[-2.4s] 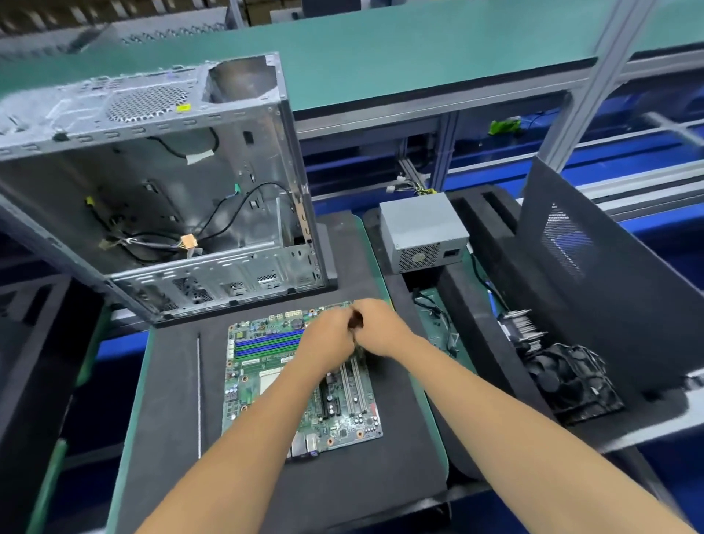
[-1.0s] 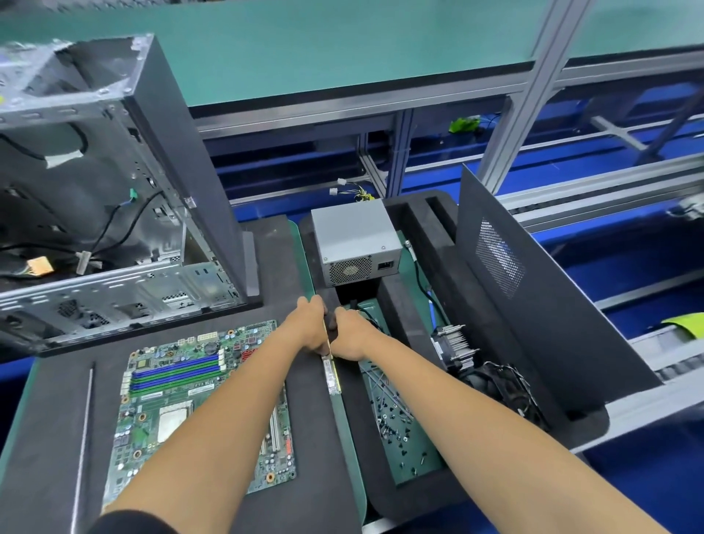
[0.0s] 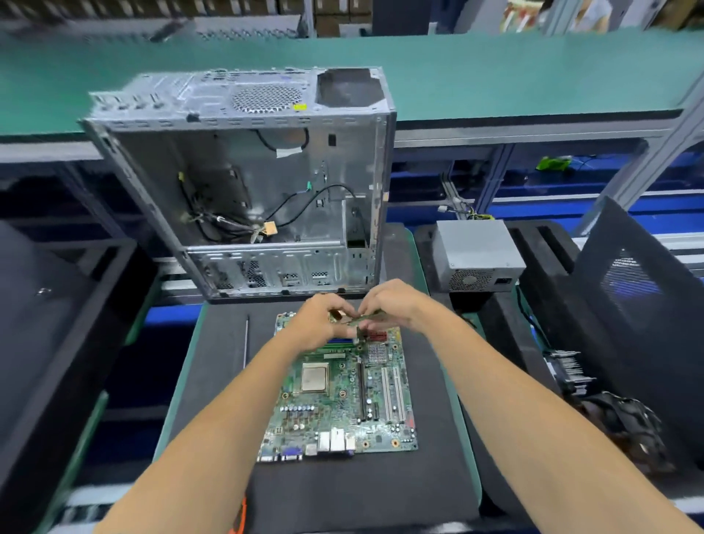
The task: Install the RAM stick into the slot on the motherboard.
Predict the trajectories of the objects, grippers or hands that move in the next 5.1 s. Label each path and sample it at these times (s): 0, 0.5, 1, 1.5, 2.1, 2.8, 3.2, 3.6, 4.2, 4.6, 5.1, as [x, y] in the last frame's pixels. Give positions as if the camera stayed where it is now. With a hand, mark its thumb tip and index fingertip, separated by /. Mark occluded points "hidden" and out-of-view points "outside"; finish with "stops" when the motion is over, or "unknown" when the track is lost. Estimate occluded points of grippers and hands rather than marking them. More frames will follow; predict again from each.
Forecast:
green RAM stick: [356, 319] [328, 313] [298, 298] [333, 298] [344, 305] [339, 305] [307, 318] [309, 327] [315, 329] stops
left hand: [356, 333]/[356, 317] [339, 327]/[338, 313] [298, 304]/[298, 295] [283, 314]/[286, 316] [278, 320]/[280, 320] [276, 316]/[281, 314] [269, 315]/[287, 319] [284, 325]/[291, 323] stops
right hand: [366, 314]/[360, 313] [344, 316]/[331, 312] [322, 301]/[312, 301] [342, 308]/[344, 305] [353, 315]/[356, 316] [338, 311]/[345, 312] [325, 321]/[321, 321] [323, 323]/[319, 322] [336, 324]/[333, 323] [339, 324]/[333, 323] [344, 326]/[334, 325]

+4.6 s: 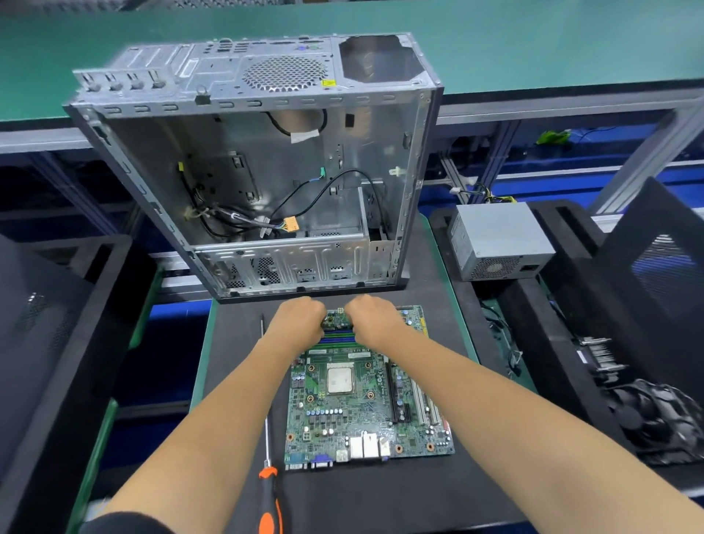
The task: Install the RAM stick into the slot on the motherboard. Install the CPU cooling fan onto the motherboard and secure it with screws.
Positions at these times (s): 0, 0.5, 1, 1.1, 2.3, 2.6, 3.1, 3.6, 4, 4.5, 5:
CPU cooling fan with heatsink: [600, 358] [600, 358] [600, 358] [600, 358] [600, 358] [600, 358] [600, 358] [600, 358] [600, 358] [604, 367] [608, 375]
left hand: [315, 324]/[310, 324] [310, 324]/[311, 326] [325, 329]/[320, 327] [323, 330]/[315, 327] [325, 324]/[294, 319] [321, 325]/[291, 328] [320, 324]/[293, 323] [426, 291]/[416, 303] [530, 324]/[536, 326] [619, 357]/[617, 339] [606, 391]/[594, 343]
right hand: [363, 321]/[356, 320] [367, 322]/[359, 323] [362, 323]/[357, 320] [363, 322]/[358, 322] [363, 318]/[385, 327] [364, 320]/[383, 321] [373, 318]/[384, 322] [438, 308]/[439, 311] [550, 334]/[546, 334] [620, 336]/[624, 327] [623, 353]/[613, 349]

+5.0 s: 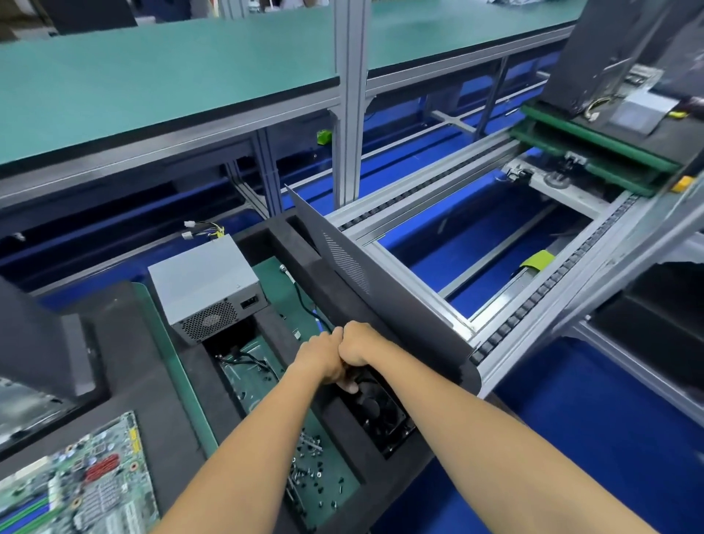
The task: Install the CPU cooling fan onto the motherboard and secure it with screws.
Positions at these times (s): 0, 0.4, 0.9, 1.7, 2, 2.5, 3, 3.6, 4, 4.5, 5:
CPU cooling fan with heatsink: [351, 373] [341, 350] [147, 398] outside outside outside outside outside outside outside outside
left hand: [353, 390]/[339, 343] [334, 360]/[322, 320] [152, 426]/[114, 392] outside outside outside outside outside outside outside outside
right hand: [348, 349]/[347, 346] [324, 309]/[333, 313] [157, 342]/[177, 342] outside/[8, 440] outside outside outside outside outside outside outside

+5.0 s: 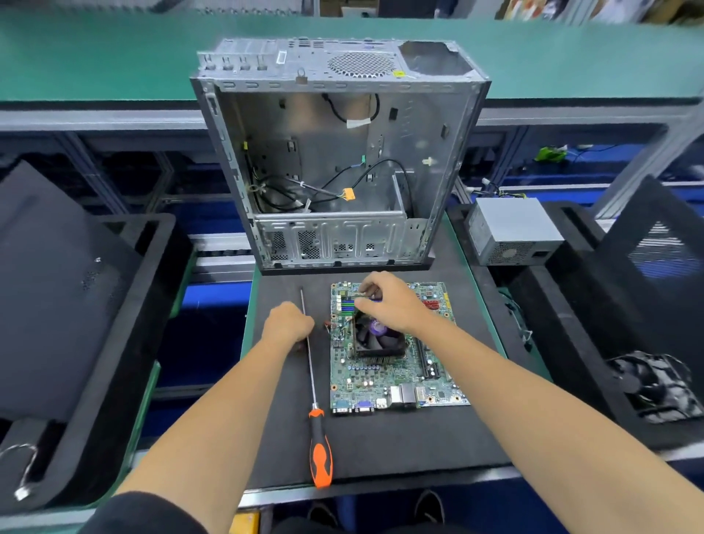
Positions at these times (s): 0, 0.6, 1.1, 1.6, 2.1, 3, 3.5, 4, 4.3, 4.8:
CPU cooling fan with heatsink: [378, 333] [385, 334] [385, 334] [385, 334] [384, 336] [400, 335] [400, 334] [398, 336] stops
orange and black screwdriver: [313, 394] [314, 378] [352, 266] [394, 219] [429, 203] [505, 209] [509, 207] [502, 206] [496, 208] [469, 211]
left hand: [302, 322]/[298, 328] [293, 297]/[305, 311] [326, 264]/[332, 268] [336, 327]/[353, 307] [394, 308]/[398, 292] [397, 300]/[402, 304] [398, 299]/[403, 308] [399, 300]/[402, 308] [400, 300]/[399, 307] [417, 306]/[405, 313]
right hand: [356, 297]/[360, 292] [351, 312]/[340, 306] [328, 248]/[347, 274] [384, 112]/[364, 181] [431, 93]/[418, 163] [483, 106]/[464, 172] [493, 111]/[459, 177] [492, 110]/[458, 176] [486, 120]/[449, 189] [433, 153]/[436, 216]

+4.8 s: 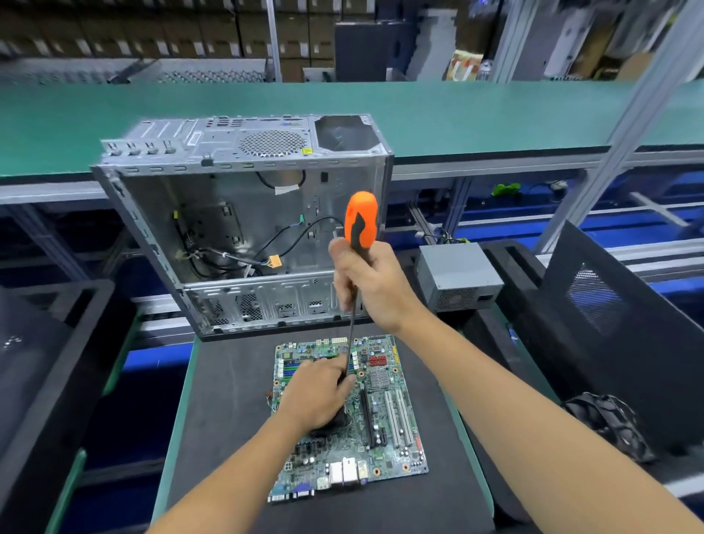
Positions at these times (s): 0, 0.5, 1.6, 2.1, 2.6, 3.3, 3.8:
orange and black screwdriver: [354, 297] [335, 297] [335, 294] [354, 297] [351, 293] [348, 290] [341, 285]
right hand: [324, 236]/[344, 291] [286, 181]/[295, 224] [318, 204]/[302, 195] [351, 197]/[339, 203] [337, 205]/[319, 196] [352, 177]/[337, 181] [326, 199]/[317, 196]

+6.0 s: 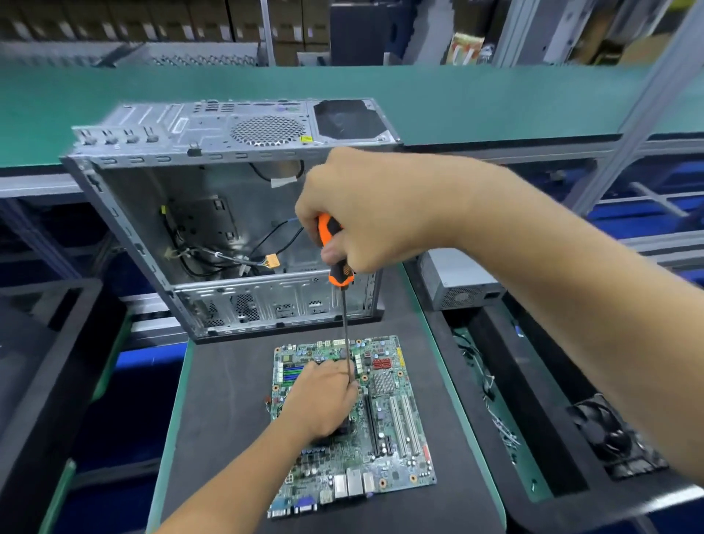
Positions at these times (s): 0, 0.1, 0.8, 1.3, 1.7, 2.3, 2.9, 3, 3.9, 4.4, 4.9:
orange and black screwdriver: hidden [345, 290] [352, 290] [365, 292] [364, 288] [361, 292] [367, 292] [369, 294] [368, 294] [386, 299] [365, 292]
left hand: [356, 373]/[347, 391] [357, 372]/[348, 391] [358, 373]/[348, 389] [358, 373]/[351, 380] [358, 372]/[348, 367] [356, 376]/[351, 372] [355, 378]/[350, 374] [356, 378]/[350, 373] [356, 381]/[352, 379] stops

